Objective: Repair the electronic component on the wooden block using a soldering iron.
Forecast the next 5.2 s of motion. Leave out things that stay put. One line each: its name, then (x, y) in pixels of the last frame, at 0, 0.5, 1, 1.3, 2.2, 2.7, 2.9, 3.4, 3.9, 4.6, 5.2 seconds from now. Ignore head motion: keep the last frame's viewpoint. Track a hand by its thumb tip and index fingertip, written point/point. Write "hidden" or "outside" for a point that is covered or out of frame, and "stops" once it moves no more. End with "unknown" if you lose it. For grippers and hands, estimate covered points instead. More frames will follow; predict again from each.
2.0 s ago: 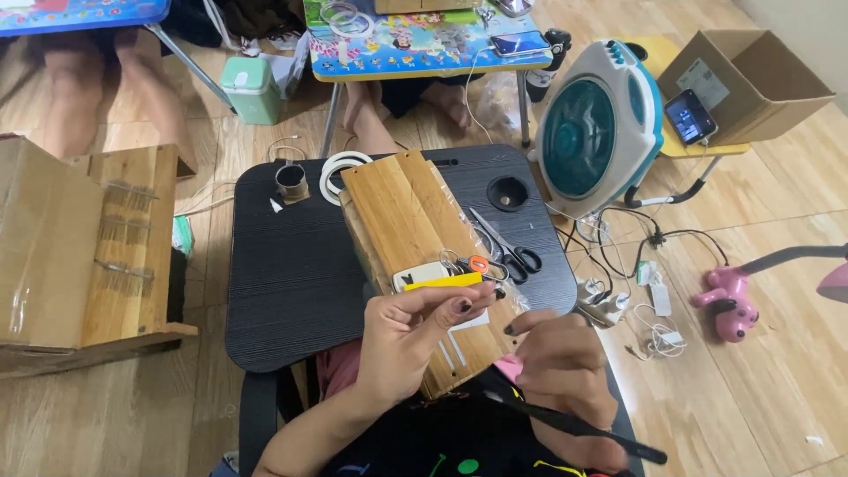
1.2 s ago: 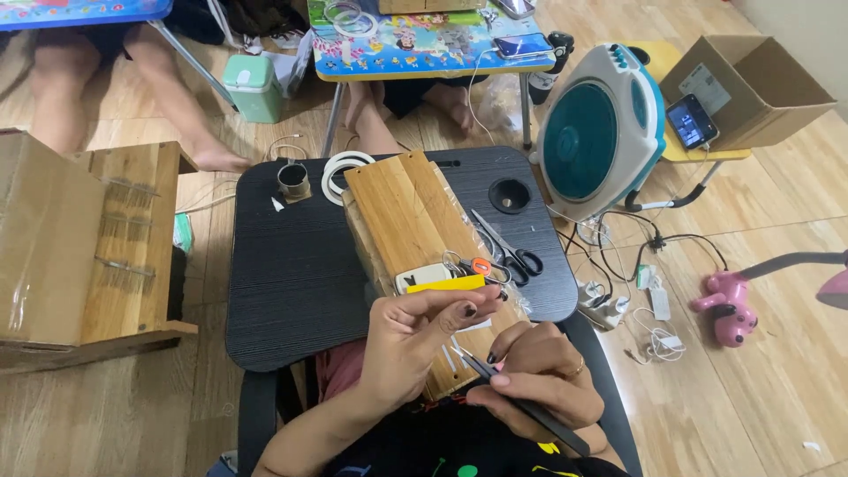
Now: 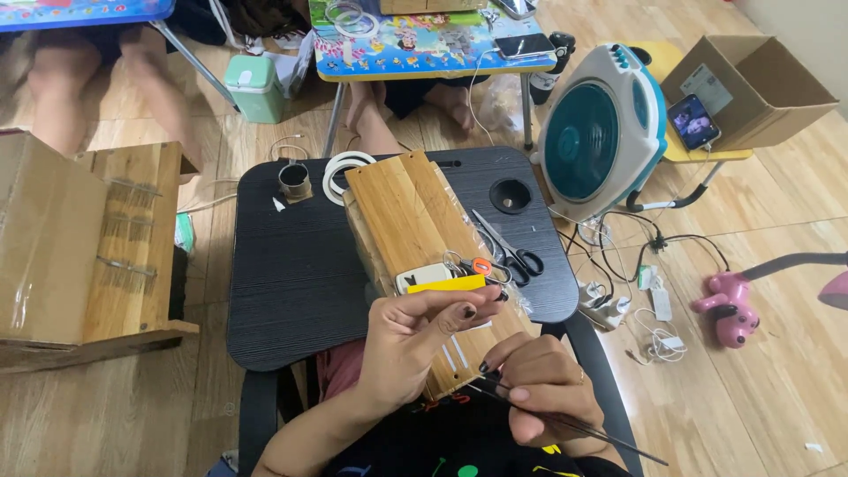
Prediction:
black tweezers: (567, 423) (556, 414) (555, 395) (554, 393) (561, 379) (547, 369) (548, 360) (512, 365) (512, 363) (539, 361) (537, 360)
left hand: (469, 310)/(484, 297) (469, 311)/(485, 298) (463, 306)/(478, 294) (462, 306)/(477, 293) (456, 299)/(471, 287) (454, 295)/(469, 283) (454, 294)/(469, 279) (450, 276)/(468, 267) (453, 275)/(470, 266) (460, 281)/(474, 271) (462, 284)/(476, 272)
right hand: (522, 428)/(514, 395) (504, 399)/(520, 387) (501, 372)/(505, 357) (505, 369)/(510, 353) (503, 348)/(528, 340) (496, 335)/(514, 332) (495, 326)/(512, 323) (467, 320)/(484, 324) (468, 318)/(487, 324) (491, 327)/(515, 323) (490, 327)/(514, 320)

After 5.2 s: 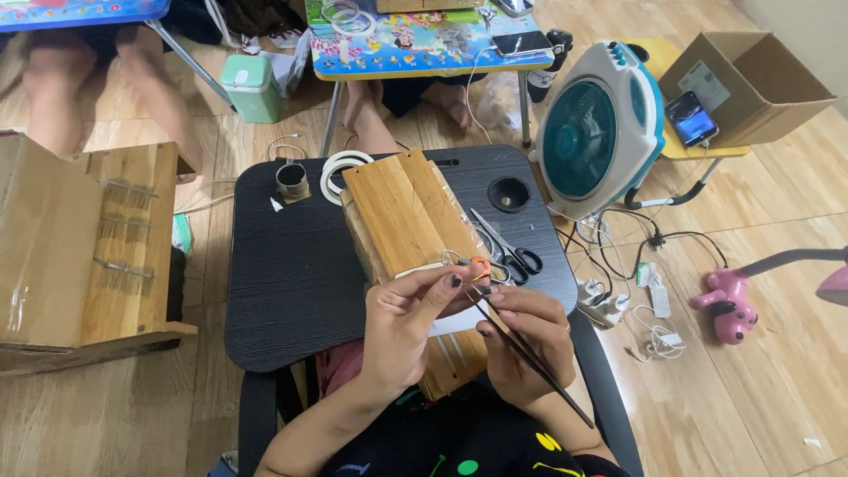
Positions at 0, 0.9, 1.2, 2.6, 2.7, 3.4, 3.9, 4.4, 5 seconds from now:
black tweezers: (531, 358) (536, 327) (548, 315) stops
right hand: (485, 325)/(508, 318) (503, 318)/(513, 310) (510, 307)/(514, 298) (499, 307)/(507, 297) stops

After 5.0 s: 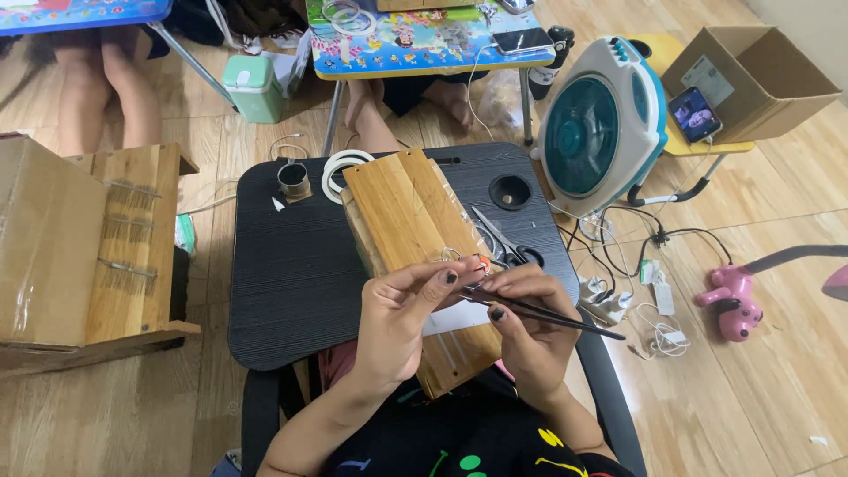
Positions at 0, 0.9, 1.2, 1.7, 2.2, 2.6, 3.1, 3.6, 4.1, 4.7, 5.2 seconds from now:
black tweezers: (543, 314) (543, 314) (542, 314) (542, 314) (542, 314) (535, 332) (524, 344) (520, 358) stops
right hand: (495, 306)/(502, 295) (494, 306)/(501, 294) (493, 305)/(503, 295) (493, 305)/(502, 295) (497, 302)/(505, 291) (494, 306)/(504, 301) (485, 312)/(503, 311) (480, 319)/(498, 320) stops

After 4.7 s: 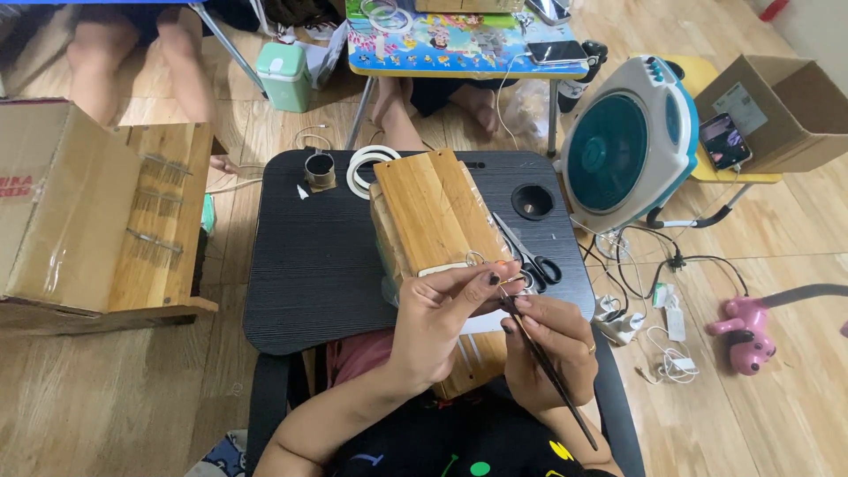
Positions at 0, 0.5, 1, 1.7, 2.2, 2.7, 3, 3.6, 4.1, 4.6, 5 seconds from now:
black tweezers: (547, 366) (544, 366) (548, 369) (556, 371) (560, 372) (563, 369) (569, 367) (567, 367) (589, 338) (562, 230) (506, 215)
left hand: (493, 280)/(507, 268) (493, 280)/(507, 269) (494, 280)/(508, 271) (493, 280)/(511, 272) (487, 274)/(513, 275) (488, 270)/(515, 272) (478, 265)/(513, 273) (481, 273)/(513, 276) (481, 276)/(511, 275) (342, 273)/(342, 279) (307, 283)/(324, 313)
right hand: (511, 325)/(528, 326) (510, 324)/(527, 328) (511, 324)/(528, 329) (518, 325)/(534, 330) (523, 323)/(536, 330) (525, 321)/(540, 329) (530, 321)/(543, 327) (528, 321)/(540, 325) (543, 307)/(549, 312) (499, 236)/(510, 240) (462, 234)/(473, 231)

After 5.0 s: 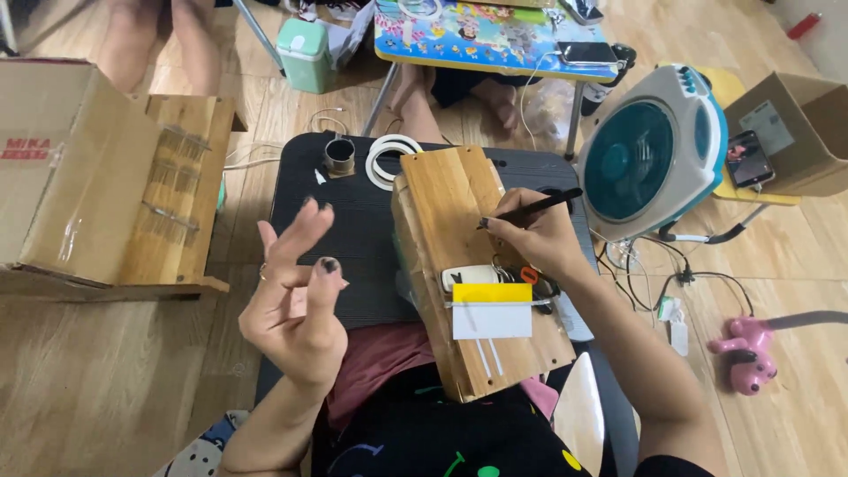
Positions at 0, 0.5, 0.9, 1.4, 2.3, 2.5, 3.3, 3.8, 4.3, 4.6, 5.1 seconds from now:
black tweezers: (530, 208) (518, 211) (552, 225) (604, 350) (551, 364) (549, 365) (546, 367) (544, 366) (561, 363) (564, 363) (549, 357)
left hand: (334, 259)/(348, 291) (417, 276)/(404, 279) (469, 351)/(480, 286) (466, 342)/(481, 288) (458, 344)/(464, 306) (454, 341)/(464, 307) (435, 342)/(474, 313) (439, 340)/(473, 312) (446, 345)/(478, 311) (454, 348)/(478, 309) (467, 324)/(439, 335)
right hand: (483, 224)/(495, 222) (474, 229)/(484, 225) (503, 230)/(515, 236) (547, 315)/(552, 321) (506, 335)/(512, 335) (503, 335)/(510, 335) (501, 340)/(509, 339) (501, 339)/(506, 338) (511, 336)/(518, 330) (515, 336)/(522, 330) (503, 333)/(515, 323)

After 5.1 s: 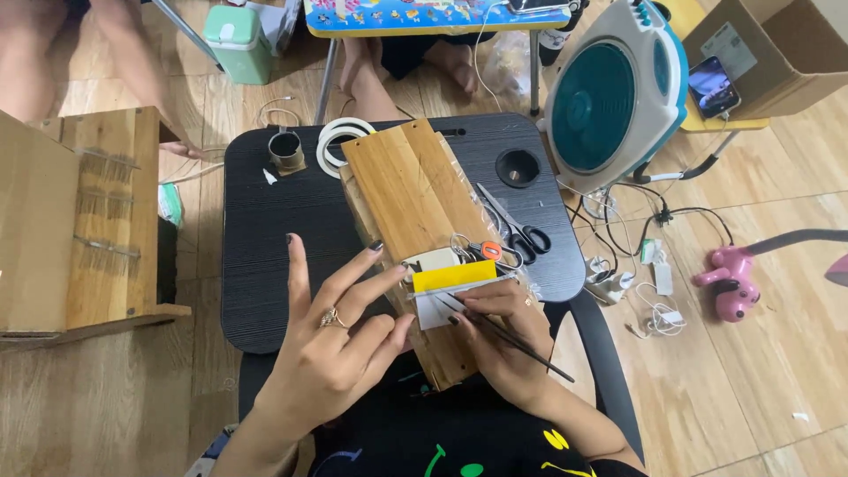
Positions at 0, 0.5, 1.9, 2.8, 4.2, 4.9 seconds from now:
black tweezers: (505, 335) (500, 336) (498, 338) (496, 345) (572, 257) (540, 192)
left hand: (411, 317)/(382, 335) (397, 312)/(369, 345) (368, 323)/(370, 318) (365, 297)/(346, 318) (370, 264)/(364, 264) (343, 255)/(355, 276)
right hand: (457, 318)/(466, 306) (452, 322)/(459, 308) (449, 322)/(456, 313) (442, 328)/(453, 319) (521, 242)/(528, 234) (490, 193)/(497, 183)

